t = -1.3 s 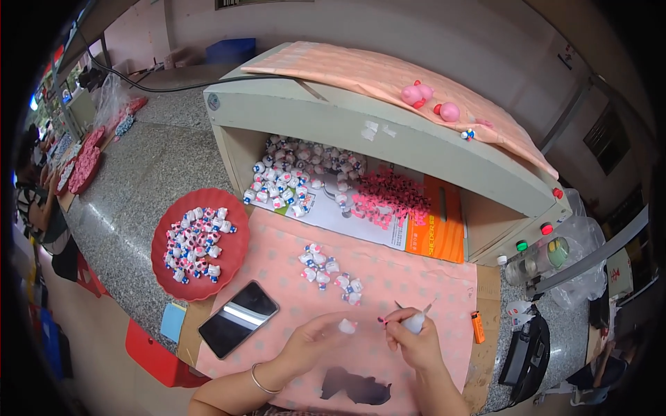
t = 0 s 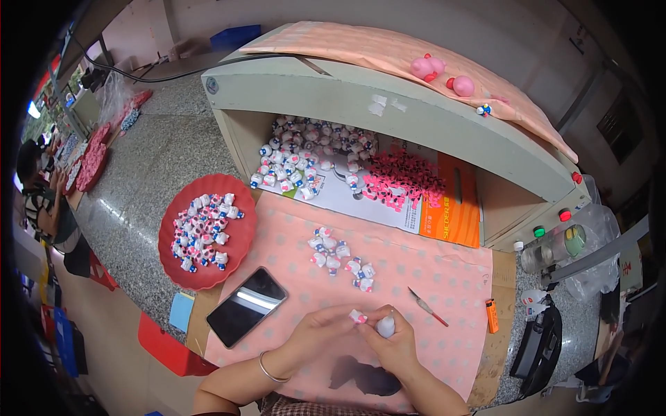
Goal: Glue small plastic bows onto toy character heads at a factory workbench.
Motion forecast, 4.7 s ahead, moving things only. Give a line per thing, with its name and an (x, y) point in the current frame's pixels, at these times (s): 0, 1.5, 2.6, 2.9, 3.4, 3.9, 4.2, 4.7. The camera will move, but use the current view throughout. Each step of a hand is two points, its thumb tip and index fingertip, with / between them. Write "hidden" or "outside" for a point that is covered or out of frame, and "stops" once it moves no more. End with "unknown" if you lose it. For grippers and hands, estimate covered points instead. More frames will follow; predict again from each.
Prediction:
small glue bottle: (386, 327) (408, 307) (409, 331) stops
white cat toy figure: (356, 316) (233, 246) stops
white cat toy figure: (332, 264) (335, 272) (352, 310) stops
white cat toy figure: (318, 259) (324, 281) hidden hidden hidden hidden hidden hidden
left hand: (349, 325)/(359, 309) (342, 284)/(337, 268) (344, 318)/(354, 299) stops
right hand: (361, 325)/(367, 319) (397, 315)/(402, 296) (407, 336)/(414, 325) stops

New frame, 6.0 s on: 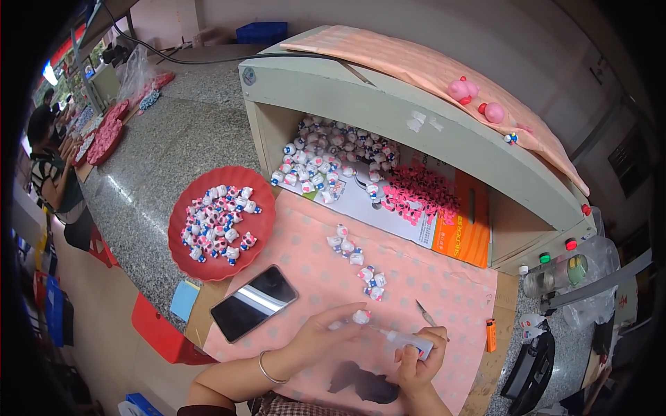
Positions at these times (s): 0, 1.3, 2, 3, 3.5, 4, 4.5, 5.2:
small glue bottle: (410, 343) (412, 234) (430, 238) (418, 341) (396, 337) (393, 338) (393, 336) (416, 316)
white cat toy figure: (335, 326) (332, 324) (332, 325) (338, 331) (340, 333) (340, 336) (341, 339) (324, 294)
tiny pink bow: hidden hidden hidden (386, 333) (373, 330) (369, 327) (366, 322) hidden
left hand: (357, 329)/(363, 307) (353, 328)/(360, 305) (353, 329)/(360, 307) (357, 336)/(365, 318) (360, 339)/(368, 320) (358, 331)/(367, 317) (353, 324)/(366, 312) (325, 297)/(337, 284)
right hand: (408, 347)/(416, 339) (410, 240)/(415, 230) (426, 246)/(426, 231) (394, 340)/(395, 337) (372, 337)/(379, 330) (368, 334)/(374, 327) (373, 332)/(377, 327) (407, 325)/(418, 306)

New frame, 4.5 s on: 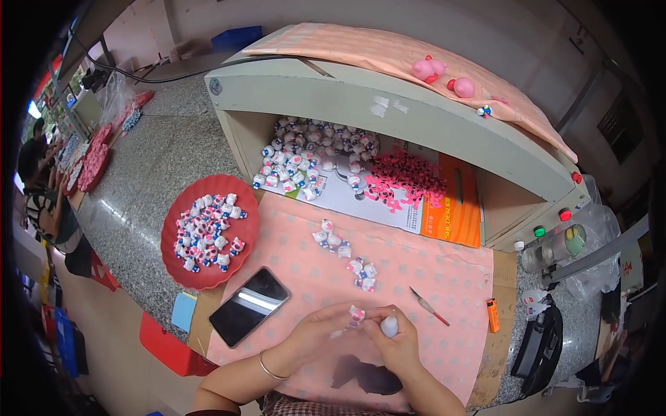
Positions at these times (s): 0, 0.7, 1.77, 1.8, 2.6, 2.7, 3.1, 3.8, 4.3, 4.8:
small glue bottle: (389, 326) (410, 303) (429, 328) (423, 329) (406, 330) (405, 330) (405, 329) (413, 332) (407, 333) (407, 331)
white cat toy figure: (336, 334) (313, 290) (354, 314) (355, 315) (352, 311) stops
left hand: (346, 318)/(359, 304) (314, 293)/(326, 279) (347, 316)/(359, 304) stops
right hand: (368, 323)/(372, 318) (402, 314)/(411, 293) (431, 331)/(433, 315) (425, 332)/(428, 318) (405, 336)/(412, 324) (404, 336)/(411, 324) (404, 334)/(412, 324) (408, 337)/(417, 326) (405, 337)/(412, 327) (404, 335)/(412, 326)

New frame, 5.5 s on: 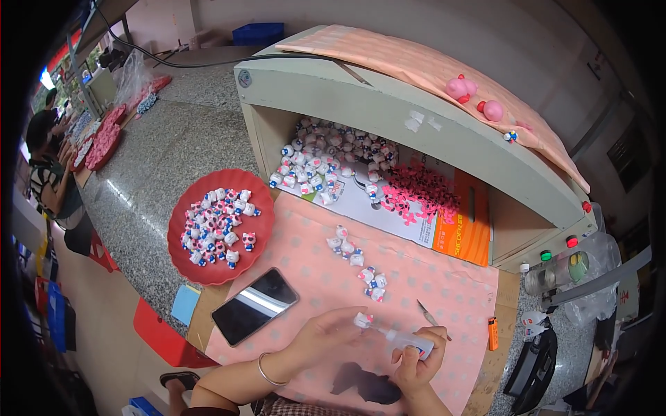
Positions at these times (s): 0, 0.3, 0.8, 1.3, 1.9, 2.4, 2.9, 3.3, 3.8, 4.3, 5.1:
small glue bottle: (410, 343) (408, 345) (421, 338) (374, 395) (370, 355) (354, 389) (430, 248) (407, 242) (439, 326) (408, 343) (398, 339)
white cat toy figure: (363, 320) (361, 319) (360, 318) (357, 315) (357, 315) (356, 315) (354, 313) (353, 310) (357, 314) (365, 324) (368, 329)
dark cloth scrap: (366, 384) (366, 384) (366, 384) (353, 377) (366, 329) (368, 372) (365, 378) stops
tiny pink bow: hidden hidden hidden hidden hidden hidden hidden hidden (411, 316) (379, 335) (368, 334)
left hand: (357, 331)/(365, 310) (356, 330)/(362, 308) (355, 330)/(361, 306) (347, 319)/(361, 306) (347, 323)/(363, 311) (345, 318)/(360, 305) (342, 316)/(356, 304) (342, 314)/(356, 300) (353, 328)/(358, 301) (357, 337)/(364, 314) (361, 341)/(369, 318)
right hand: (408, 347)/(416, 338) (407, 348)/(416, 339) (423, 340)/(430, 331) (371, 388)/(367, 377) (377, 341)/(373, 324) (365, 388)/(346, 372) (418, 248)/(422, 241) (408, 249)/(411, 234) (415, 319)/(417, 311) (382, 339)/(383, 336) (372, 338)/(377, 334)

